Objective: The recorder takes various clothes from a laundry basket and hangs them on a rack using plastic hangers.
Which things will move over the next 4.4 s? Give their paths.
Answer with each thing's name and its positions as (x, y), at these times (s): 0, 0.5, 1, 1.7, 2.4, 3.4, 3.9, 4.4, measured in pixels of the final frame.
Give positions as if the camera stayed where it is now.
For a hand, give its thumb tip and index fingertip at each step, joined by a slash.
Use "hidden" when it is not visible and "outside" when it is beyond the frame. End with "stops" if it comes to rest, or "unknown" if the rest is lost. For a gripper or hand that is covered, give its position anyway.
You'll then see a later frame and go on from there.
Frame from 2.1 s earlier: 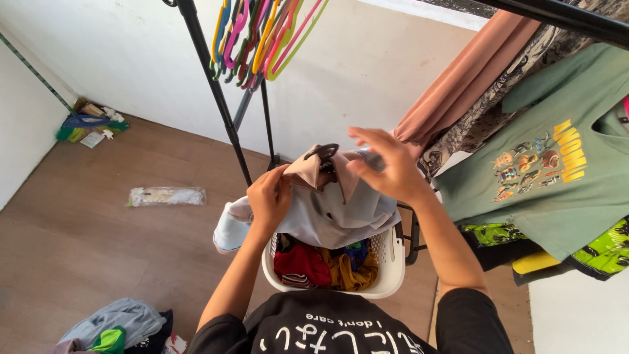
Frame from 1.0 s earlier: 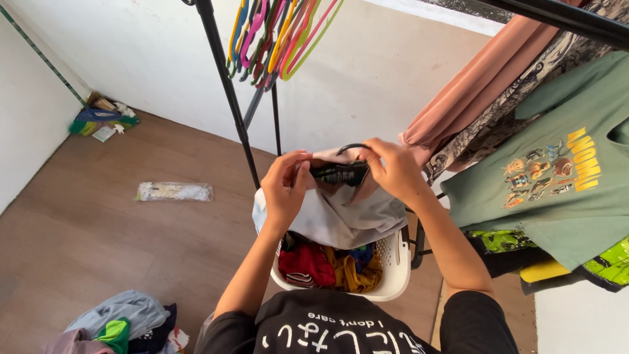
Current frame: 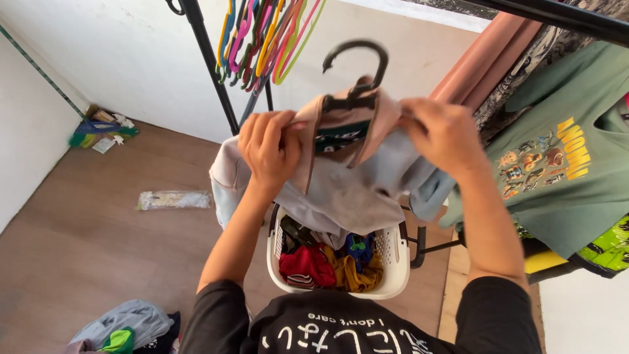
light blue shirt with peach collar: (334, 177) (381, 120) (371, 172) (415, 185) (403, 108) (476, 7) (445, 45) (447, 41)
black plastic hanger: (349, 102) (382, 99) (408, 97) (452, 99) outside outside outside outside
left hand: (296, 121)/(292, 117) (276, 151)/(256, 138) (286, 152)/(286, 155) (378, 119)/(381, 107) outside outside outside outside
right hand: (398, 123)/(401, 108) (589, 61)/(590, 48) (452, 110)/(454, 102) (472, 141)/(461, 138) outside (476, 31)/outside outside outside

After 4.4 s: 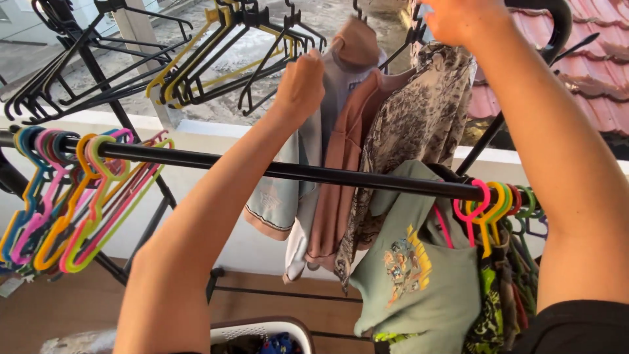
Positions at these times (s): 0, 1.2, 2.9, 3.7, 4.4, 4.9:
light blue shirt with peach collar: (313, 148) (323, 127) (325, 178) stops
black plastic hanger: (283, 47) (283, 47) (295, 49) (207, 141) (270, 289) (313, 314)
left hand: (313, 76)/(313, 68) (310, 62)/(315, 55) (285, 35)/(271, 16) (244, 164)/(242, 150) (234, 321)/(233, 301) (236, 350)/(226, 322)
right hand: (426, 16)/(424, 1) outside/(413, 4) (358, 102)/(367, 90) (272, 155)/(279, 97) (219, 319)/(228, 314) (294, 348)/(302, 353)

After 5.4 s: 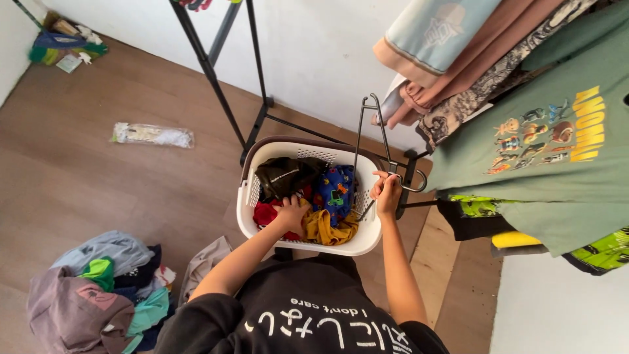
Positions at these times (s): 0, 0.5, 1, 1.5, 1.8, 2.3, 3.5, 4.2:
black plastic hanger: (375, 157) (371, 173) (374, 171) (371, 176) (374, 165) (371, 166) (368, 160) (307, 174)
red garment with striped trim: (275, 216) (268, 207) (301, 192) (313, 197) (331, 203) (313, 247) stops
mustard yellow garment: (327, 227) (312, 193) (342, 224) stops
dark olive garment: (288, 176) (288, 176) (288, 176) (288, 176) (288, 176) (279, 175) (289, 172) (275, 193)
left hand: (301, 236)/(309, 205) (271, 180)/(268, 176) (283, 168)/(282, 165) (293, 194)/(293, 189) (325, 211)/(332, 203) (291, 183)/(261, 189) (276, 167)/(268, 168) (288, 195)/(275, 182)
right hand: (395, 176)/(373, 177) (400, 176)/(374, 179) (402, 175)/(377, 180) (398, 177)/(374, 183) (395, 177)/(375, 184) (382, 178)/(367, 188) (354, 181)/(358, 187) (294, 219)/(282, 190)

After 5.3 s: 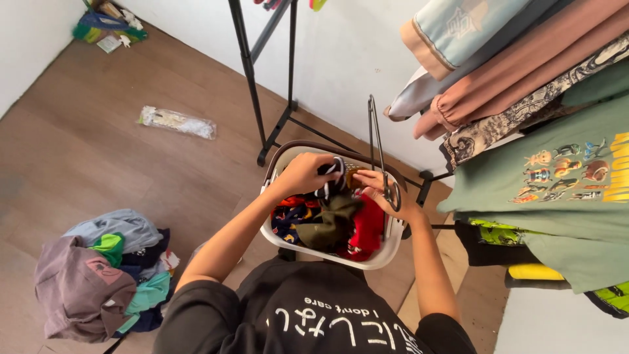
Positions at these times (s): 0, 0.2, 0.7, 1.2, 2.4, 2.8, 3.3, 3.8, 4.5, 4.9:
black plastic hanger: (378, 157) (379, 160) (393, 187) (421, 168) (578, 106) stops
black garment with white stripes: (332, 177) (338, 170) (327, 114) (333, 83) (325, 196) (326, 195) (327, 199) (319, 209) (360, 195) (376, 188)
left hand: (338, 175)/(330, 168) (355, 142)/(344, 141) (320, 19)/(309, 32) outside (339, 240)/(352, 224) (303, 198)/(310, 185) (334, 200)/(324, 163) (345, 195)/(345, 189) (321, 208)/(317, 200) (329, 228)/(326, 222)
right hand: (363, 194)/(355, 180) (378, 184)/(372, 169) (372, 215)/(368, 193) (450, 172)/(462, 171) (355, 214)/(353, 196) (358, 198)/(361, 200) (363, 177)/(368, 189) (337, 210)/(336, 192) (405, 168)/(387, 163) (425, 170)/(414, 168)

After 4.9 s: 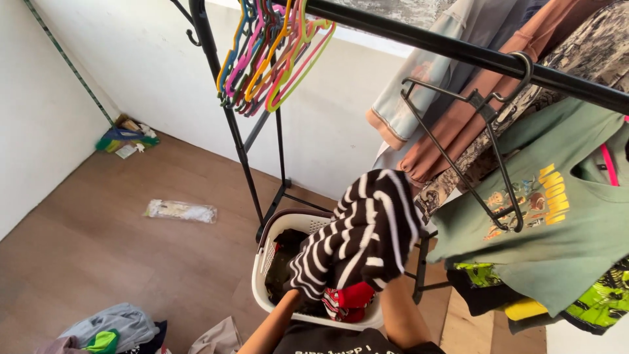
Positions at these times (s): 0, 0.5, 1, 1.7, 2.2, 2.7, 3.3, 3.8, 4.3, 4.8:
black garment with white stripes: (359, 236) (317, 246) (318, 251) (317, 261) (325, 242) (324, 250) (329, 249) (330, 275) (331, 272) (329, 265)
left hand: (320, 281)/(318, 275) (268, 249)/(272, 246) (333, 266)/(326, 251) (322, 237)/(317, 226) (303, 222)/(306, 207) (332, 246)/(337, 239) (263, 251)/(271, 258) (338, 268)/(338, 261) (319, 267)/(314, 244) (324, 253)/(318, 245)
right hand: (399, 214)/(389, 214) (379, 233)/(380, 234) (339, 253)/(337, 252) (322, 223)/(326, 226) (376, 205)/(375, 213) (338, 234)/(334, 231) (339, 258)/(335, 239) (342, 260)/(348, 250) (349, 263)/(352, 246) (336, 267)/(339, 258)

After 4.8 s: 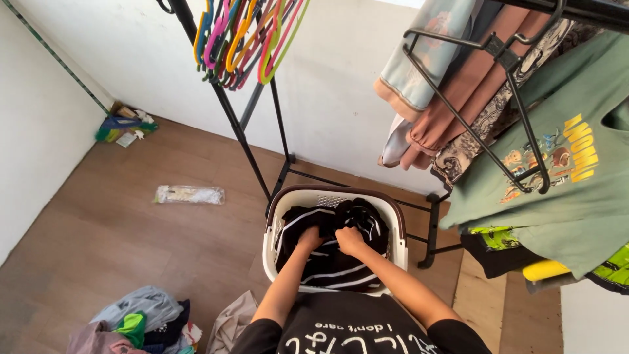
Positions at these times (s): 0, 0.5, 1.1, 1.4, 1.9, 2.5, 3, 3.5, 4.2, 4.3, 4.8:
black garment with white stripes: (332, 246) (324, 256) (324, 235) (316, 213) (330, 231) (298, 224) (328, 217) (326, 220) (317, 225) (319, 223) (320, 221)
left hand: (326, 234)/(320, 227) (314, 211)/(318, 219) (276, 207)/(273, 196) (259, 196)/(249, 191) (316, 209)/(315, 212) (318, 203)/(309, 195) (317, 204)/(325, 200) (291, 213)/(293, 199) (266, 217)/(263, 217) (262, 203)/(265, 205) (270, 213)/(268, 192)
right hand: (339, 247)/(342, 238) (326, 230)/(325, 221) (366, 221)/(357, 207) (364, 191)/(361, 195) (348, 196)/(340, 195) (336, 211)/(332, 210) (368, 181)/(362, 178) (376, 206)/(371, 207) (378, 194)/(374, 191) (388, 190)/(387, 185) (394, 221)/(393, 219)

